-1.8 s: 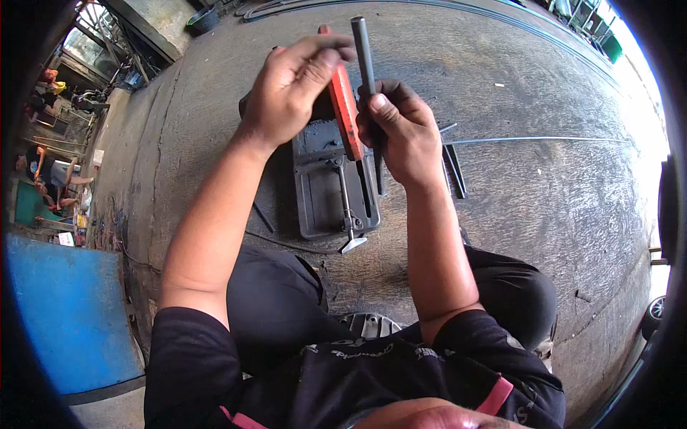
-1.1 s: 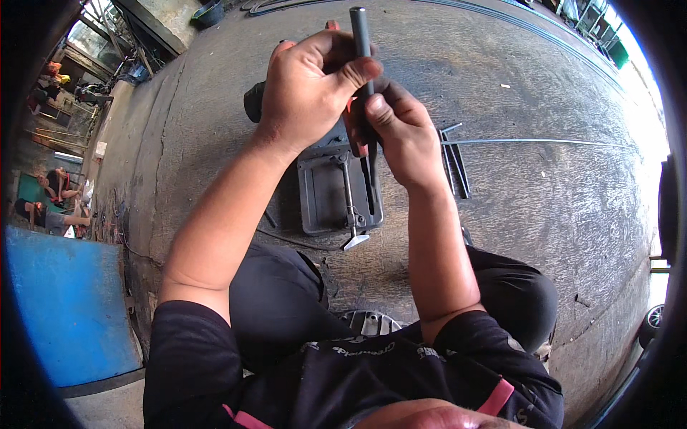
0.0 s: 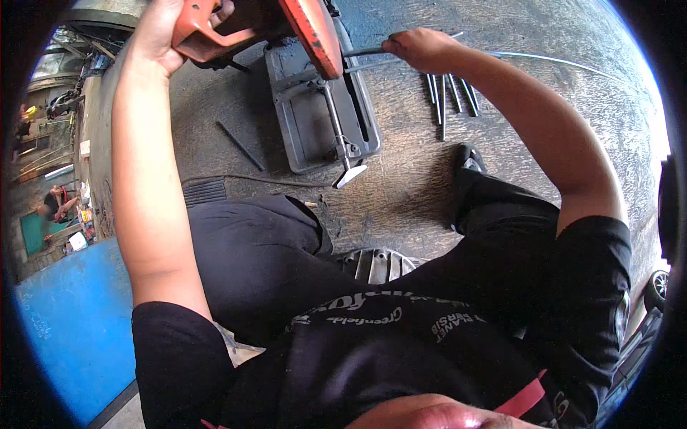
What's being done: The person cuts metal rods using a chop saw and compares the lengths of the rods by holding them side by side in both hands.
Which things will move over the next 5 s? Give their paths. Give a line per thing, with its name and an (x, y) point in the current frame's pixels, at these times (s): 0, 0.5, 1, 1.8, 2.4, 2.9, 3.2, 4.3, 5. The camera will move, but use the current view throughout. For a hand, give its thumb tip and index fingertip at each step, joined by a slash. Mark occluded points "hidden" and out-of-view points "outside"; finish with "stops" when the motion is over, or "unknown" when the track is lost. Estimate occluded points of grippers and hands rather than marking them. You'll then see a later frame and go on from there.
short steel rod: (406, 45) (406, 59) (409, 59) (411, 58) (414, 57) (412, 58) stops
right hand: (385, 46)/(394, 47) (376, 61)/(386, 61) (375, 61)/(382, 61) (380, 60)/(380, 59) (383, 60)/(386, 59) (377, 59)/(385, 61) (379, 61)/(388, 62) (376, 61)/(379, 61) (376, 62)/(377, 61)

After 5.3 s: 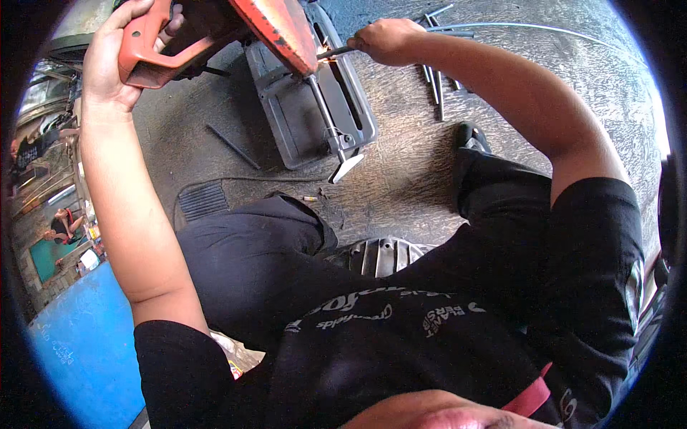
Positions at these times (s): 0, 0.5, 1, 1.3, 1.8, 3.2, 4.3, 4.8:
short steel rod: (393, 41) (395, 41) (395, 43) (395, 44) (393, 42) (410, 10) outside hidden
orange chop saw head: (221, 21) (222, 23) (223, 26) (223, 24) (223, 21) (226, 16) (231, 10) (231, 10)
right hand: (357, 46)/(363, 44) (362, 42)/(359, 43) (352, 44)/(365, 46) (358, 49)/(362, 48) (353, 43)/(365, 44) (376, 1)/(388, 8) outside unknown

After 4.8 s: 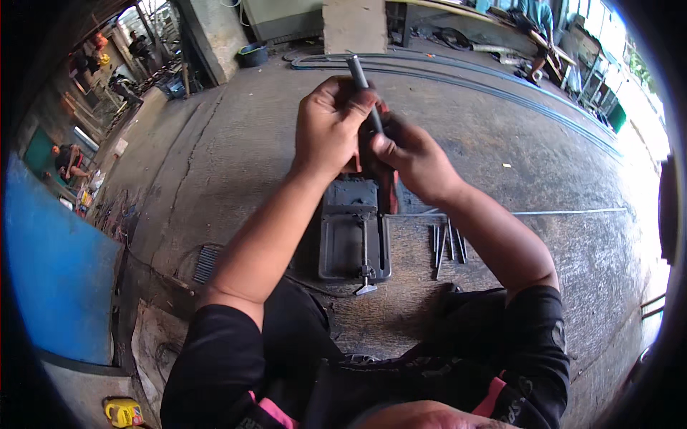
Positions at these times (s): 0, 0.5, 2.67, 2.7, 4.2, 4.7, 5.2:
short steel rod: (376, 127) (405, 123) (429, 105) (439, 104) (343, 131) (346, 167) (353, 221)
left hand: (373, 93)/(373, 94) (281, 124)/(317, 73) (195, 166)/(229, 86) (194, 163)/(226, 86) (329, 108)/(321, 97) (348, 153)/(354, 143) (354, 218)/(374, 211)
right hand: (375, 135)/(367, 135) (412, 124)/(408, 110) (415, 94)/(414, 89) (437, 84)/(430, 81) (373, 140)/(360, 162) (353, 181)/(355, 180) (349, 241)/(342, 240)

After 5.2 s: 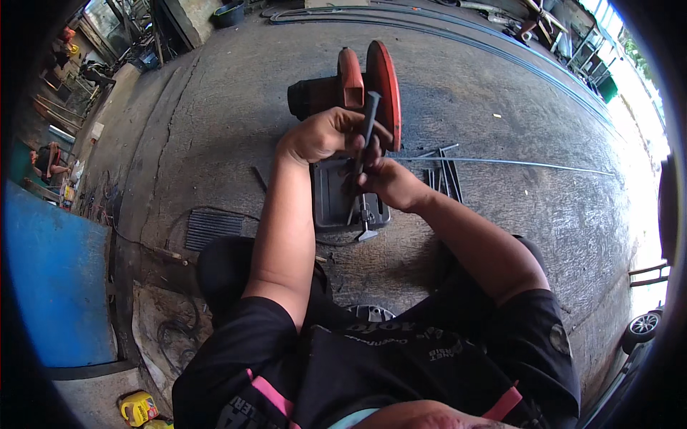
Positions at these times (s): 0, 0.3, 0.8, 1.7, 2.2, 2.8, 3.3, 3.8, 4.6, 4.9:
short steel rod: (362, 156) (376, 142) (397, 127) (396, 191) stops
orange chop saw head: (360, 94) (360, 94) (360, 94) (377, 92) (374, 90) (373, 94) stops
left hand: (368, 148)/(385, 143) (386, 124)/(390, 115) (394, 92)/(409, 90) (351, 55)/(344, 65) (345, 58)/(343, 65) (348, 59)/(348, 63) (347, 58)/(347, 61) (343, 57)/(344, 60) (348, 57)/(349, 64) (348, 56)/(351, 63)
right hand: (356, 179)/(348, 179) (366, 164)/(363, 153) (400, 133)/(383, 125) (395, 173)/(385, 185) (392, 177)/(391, 191) (395, 179)/(391, 183) (391, 176)/(391, 190) (387, 176)/(389, 191) (388, 178)/(386, 193) (392, 175)/(389, 191)

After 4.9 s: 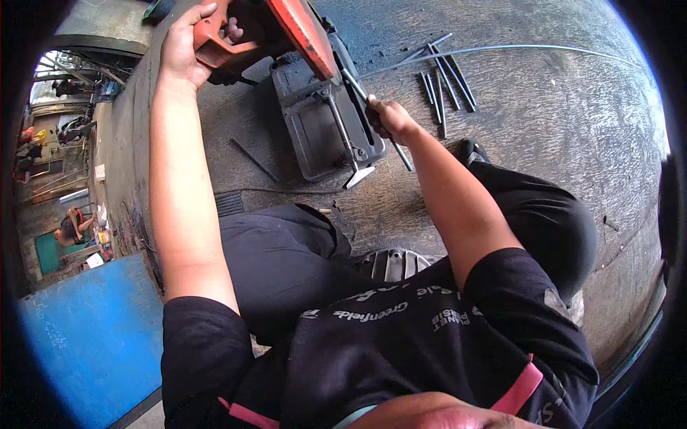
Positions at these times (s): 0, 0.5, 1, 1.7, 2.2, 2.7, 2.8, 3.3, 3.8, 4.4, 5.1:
right hand: (370, 97)/(371, 117) (365, 95)/(370, 120) (364, 93)/(373, 117) (363, 93)/(368, 114) (363, 95)/(367, 109) (362, 96)/(365, 101) (363, 97)/(365, 101) (363, 106)/(363, 108) (362, 102)/(362, 101) (360, 106)/(361, 102) (359, 107)/(359, 101)

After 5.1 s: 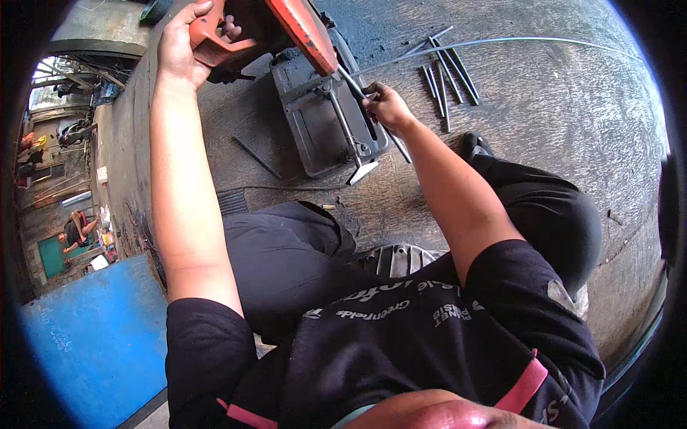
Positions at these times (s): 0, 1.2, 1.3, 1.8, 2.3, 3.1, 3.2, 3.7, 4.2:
short steel rod: (378, 110) (382, 108) (382, 113) (369, 121) (380, 110) (396, 56) (395, 55) (398, 55) (411, 54)
right hand: (361, 102)/(360, 96) (376, 92)/(371, 98) (372, 98)/(367, 104) (362, 104)/(362, 110) (367, 98)/(367, 100) (380, 57)/(379, 55) (380, 56)/(379, 54) (381, 54)/(378, 53) (389, 51)/(391, 50)

